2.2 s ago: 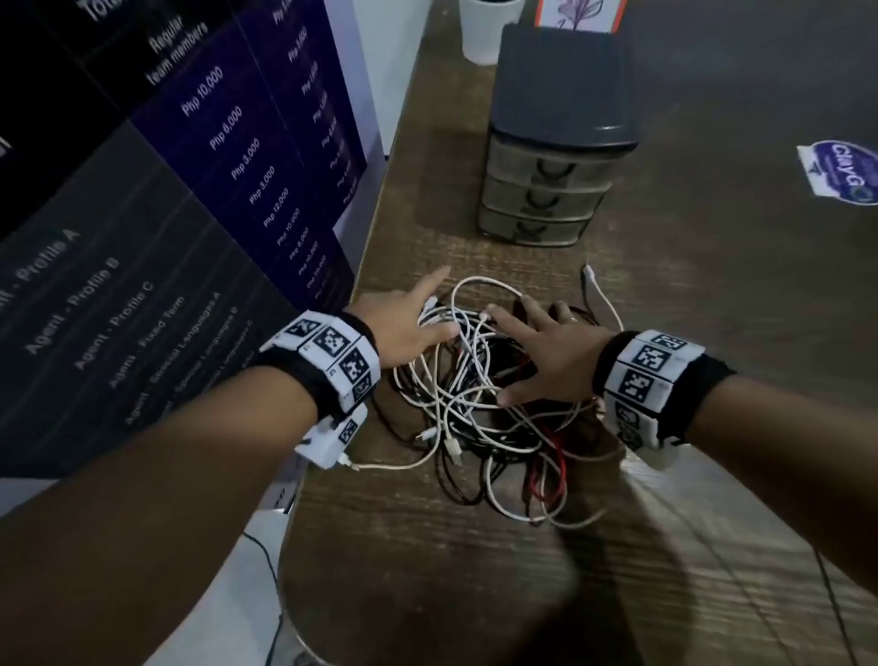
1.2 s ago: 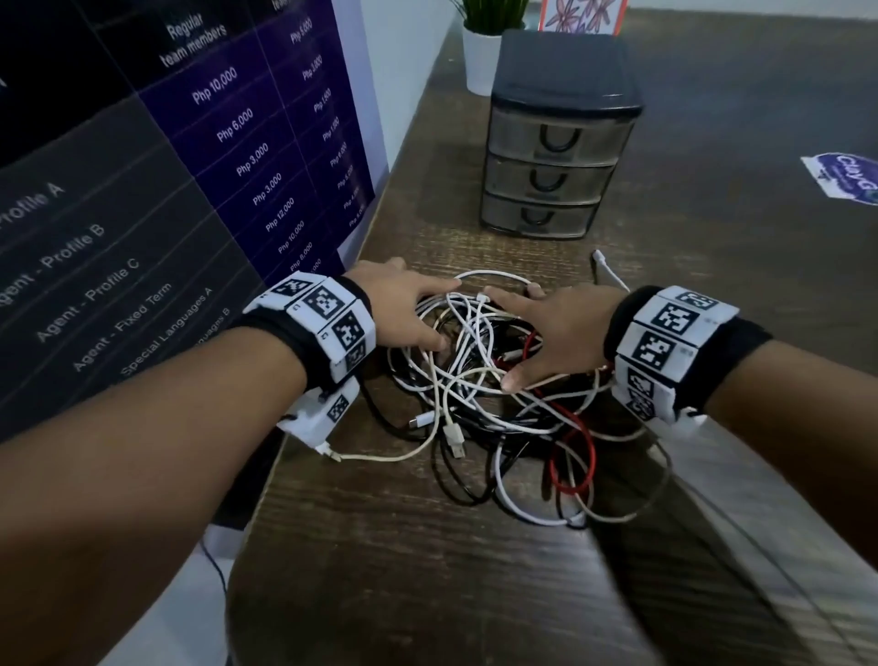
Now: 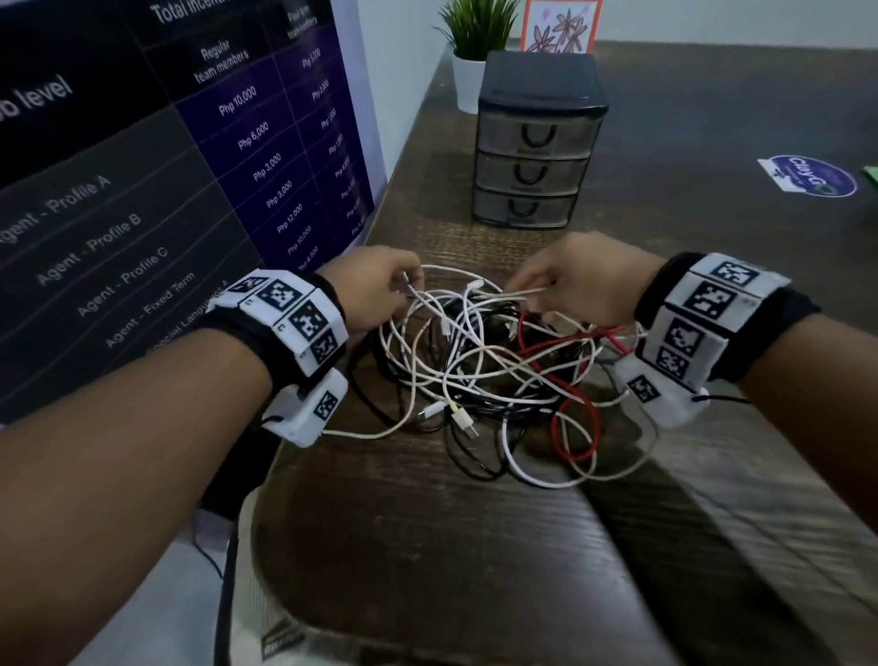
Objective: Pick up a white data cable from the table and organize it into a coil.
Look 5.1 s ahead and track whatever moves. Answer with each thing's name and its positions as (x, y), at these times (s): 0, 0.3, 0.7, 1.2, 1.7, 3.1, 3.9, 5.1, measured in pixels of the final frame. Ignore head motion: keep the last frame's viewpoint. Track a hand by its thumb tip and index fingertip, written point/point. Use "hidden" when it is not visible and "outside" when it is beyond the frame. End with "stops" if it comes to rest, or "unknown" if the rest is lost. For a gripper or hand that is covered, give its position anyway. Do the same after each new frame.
off-white data cable: (460, 343) (467, 350) (465, 365) (468, 309) (464, 298) (583, 155) (472, 309) (480, 185)
tangle of white, black and red cables: (494, 371) (499, 382) (506, 377) (497, 376) (491, 376) (523, 363) (497, 379) (492, 358)
left hand: (408, 297)/(420, 293) (455, 283)/(474, 269) (476, 348)/(482, 302) (478, 298)/(464, 296) (453, 283)/(479, 267) (483, 306)/(481, 292) (455, 313)/(473, 298) (470, 223)/(432, 167)
right hand: (523, 303)/(502, 296) (508, 297)/(495, 292) (537, 297)/(524, 298) (482, 287)/(491, 299) (472, 275)/(474, 277) outside (492, 289)/(468, 290) (505, 163)/(495, 182)

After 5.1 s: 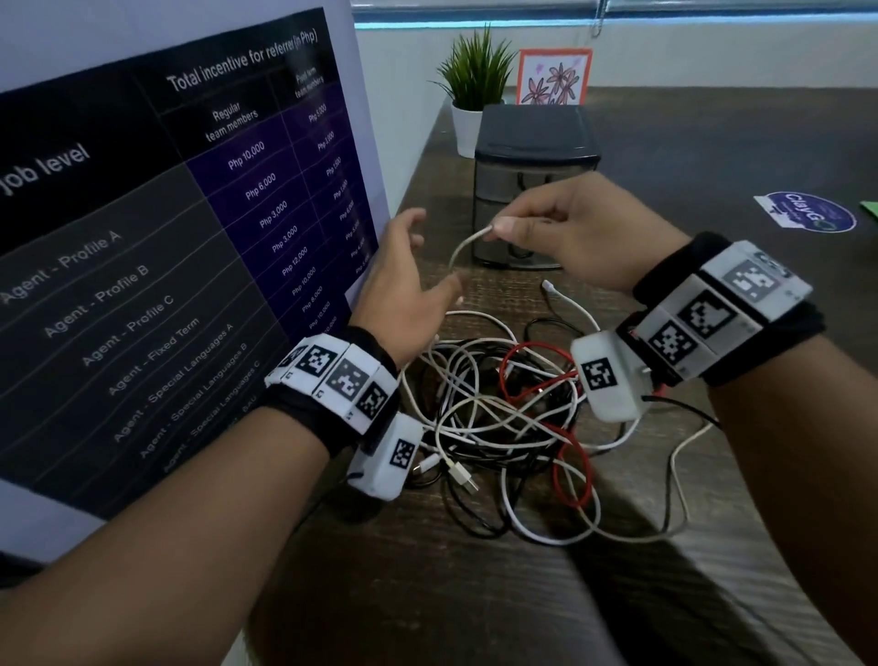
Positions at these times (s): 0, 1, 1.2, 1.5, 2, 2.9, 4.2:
off-white data cable: (473, 240) (446, 211) (450, 224) (424, 203) (425, 230) (485, 187) (431, 237)
left hand: (466, 273)/(429, 219) (433, 149)/(474, 152) (439, 149)/(478, 151) (425, 138)/(451, 129) (397, 137)/(371, 138) (465, 153)/(451, 236) (407, 181)/(437, 169)
right hand: (498, 219)/(489, 236) (472, 222)/(441, 219) (463, 229)/(458, 247) (449, 233)/(464, 268) (432, 263)/(457, 285) (474, 192)/(474, 175) (442, 246)/(430, 259)

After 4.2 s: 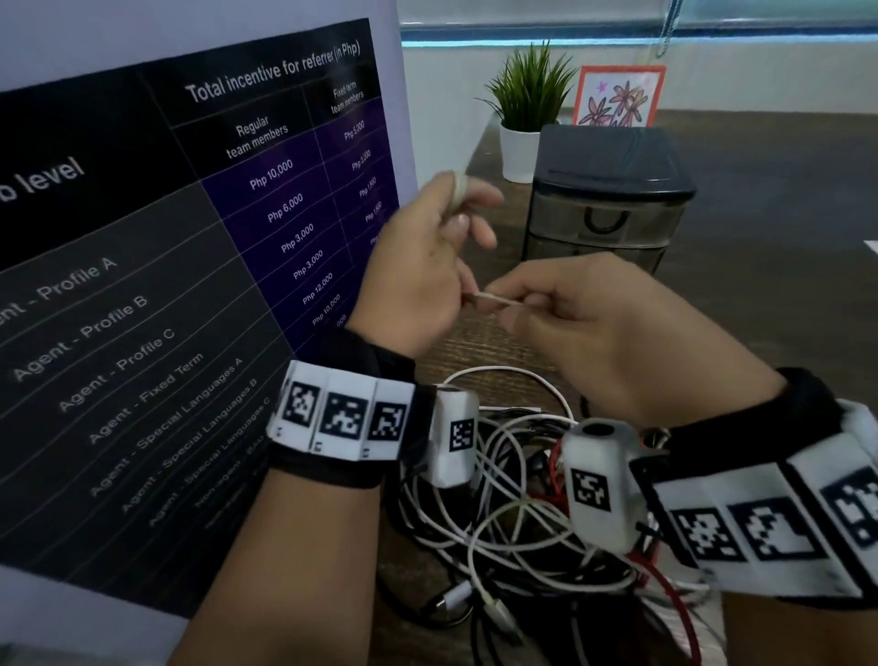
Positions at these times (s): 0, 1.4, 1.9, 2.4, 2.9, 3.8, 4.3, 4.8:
off-white data cable: (480, 293) (555, 255) (558, 243) (533, 253) (557, 267) (574, 306) (587, 328) (563, 306)
tangle of white, black and red cables: (519, 508) (557, 426) (568, 418) (557, 400) (566, 387) (590, 371) (599, 385) (585, 404)
left hand: (453, 217)/(493, 204) (618, 302)/(579, 339) (577, 266)/(583, 302) (573, 261)/(564, 291) (596, 326)/(565, 315) (589, 348)/(556, 376) (577, 406)/(560, 396) (564, 306)/(574, 320)
right hand: (495, 308)/(477, 323) (621, 163)/(595, 206) (578, 220)/(576, 272) (601, 309)/(612, 335) (627, 269)/(632, 297) (662, 221)/(650, 254) (676, 223)/(666, 251) (645, 242)/(642, 272)

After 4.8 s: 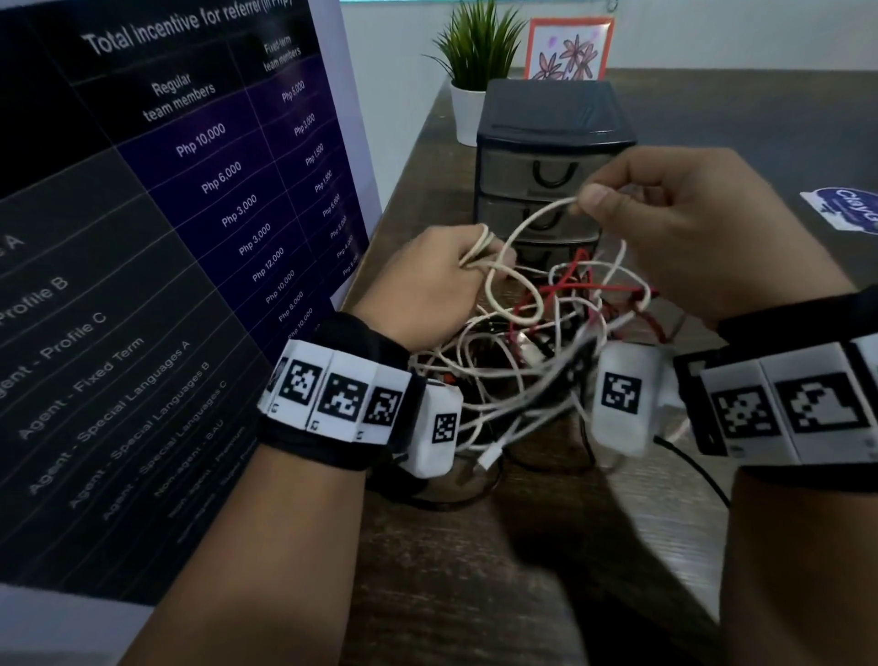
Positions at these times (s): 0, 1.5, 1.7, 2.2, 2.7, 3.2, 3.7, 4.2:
off-white data cable: (505, 261) (452, 181) (397, 154) (445, 198) (489, 203) (513, 164) (409, 180) (373, 140)
tangle of white, black and red cables: (528, 357) (518, 383) stops
left hand: (508, 263)/(518, 276) (457, 168)/(482, 156) (378, 153)/(399, 135) (424, 188)/(448, 192) (504, 205)/(477, 244) (497, 135)/(482, 226) (402, 95)/(466, 98) (294, 37)/(387, 32)
right hand: (580, 189)/(578, 221) (530, 250)/(535, 257) (564, 234)/(590, 290) (463, 249)/(489, 153) (561, 168)/(568, 122) (537, 129)/(557, 173) (487, 183)/(443, 133) (412, 210)/(389, 188)

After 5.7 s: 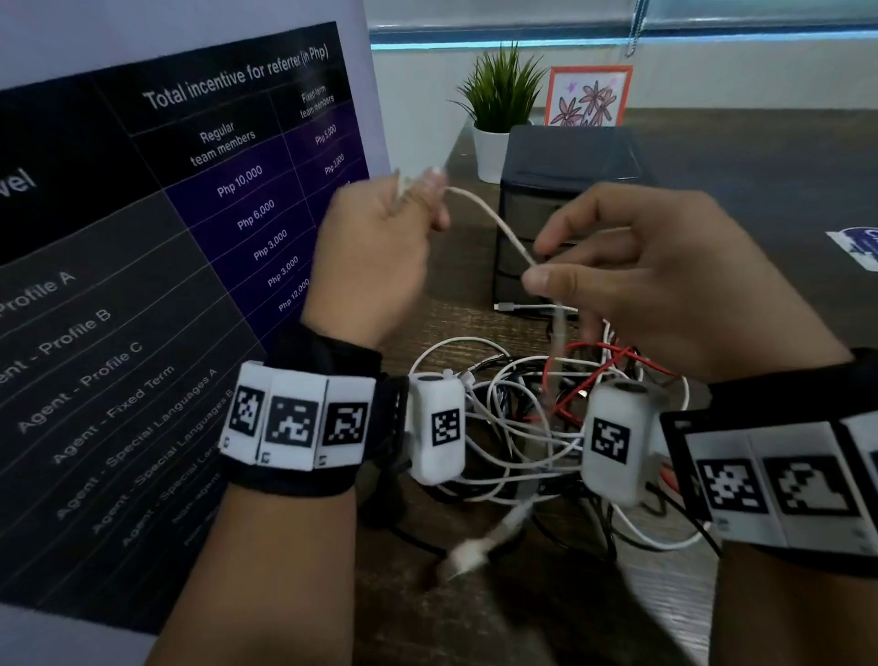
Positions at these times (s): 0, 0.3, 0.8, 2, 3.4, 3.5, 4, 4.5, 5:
off-white data cable: (473, 203) (446, 191) (533, 210) (440, 196) (522, 267) (532, 275) (514, 260) (501, 247) (511, 247)
left hand: (436, 164)/(449, 231) (396, 156)/(414, 221) (503, 173)/(455, 267) (466, 190)/(481, 225) (498, 174)/(497, 255) (512, 193)/(517, 261) (489, 175)/(481, 249) (467, 164)/(484, 230) (479, 170)/(499, 234)
right hand: (522, 279)/(543, 262) (505, 288)/(522, 258) (525, 203)/(511, 201) (466, 290)/(457, 300) (518, 206)/(502, 213) (528, 209)/(510, 210) (539, 230)/(536, 219) (509, 207)/(495, 239) (499, 262)/(504, 203)

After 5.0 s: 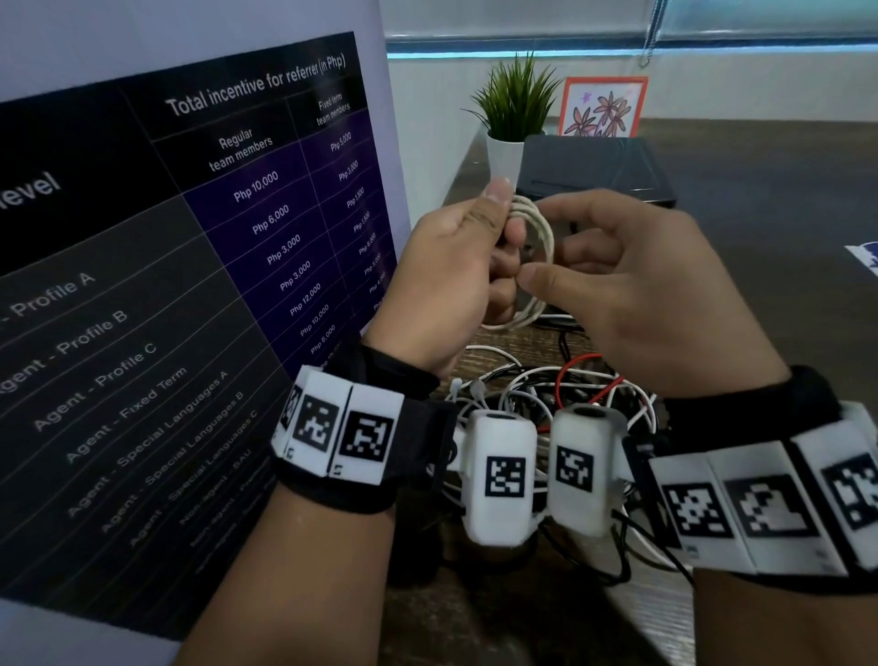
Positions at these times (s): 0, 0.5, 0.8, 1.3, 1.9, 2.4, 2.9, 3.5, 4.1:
off-white data cable: (528, 258) (512, 252) (518, 270) (533, 274) (516, 272) (525, 261) (508, 245) (491, 245) (507, 224)
left hand: (498, 181)/(517, 244) (488, 175)/(483, 243) (503, 190)/(487, 263) (519, 183)/(481, 260) (503, 186)/(487, 262) (503, 177)/(508, 245) (478, 181)/(497, 226) (472, 177)/(474, 223) (454, 166)/(489, 200)
right hand: (516, 272)/(522, 214) (508, 253)/(519, 230) (533, 228)/(524, 243) (565, 204)/(552, 209) (518, 266)/(544, 193) (479, 303)/(488, 207) (526, 272)/(537, 277) (548, 263)/(522, 269) (552, 204)/(542, 158)

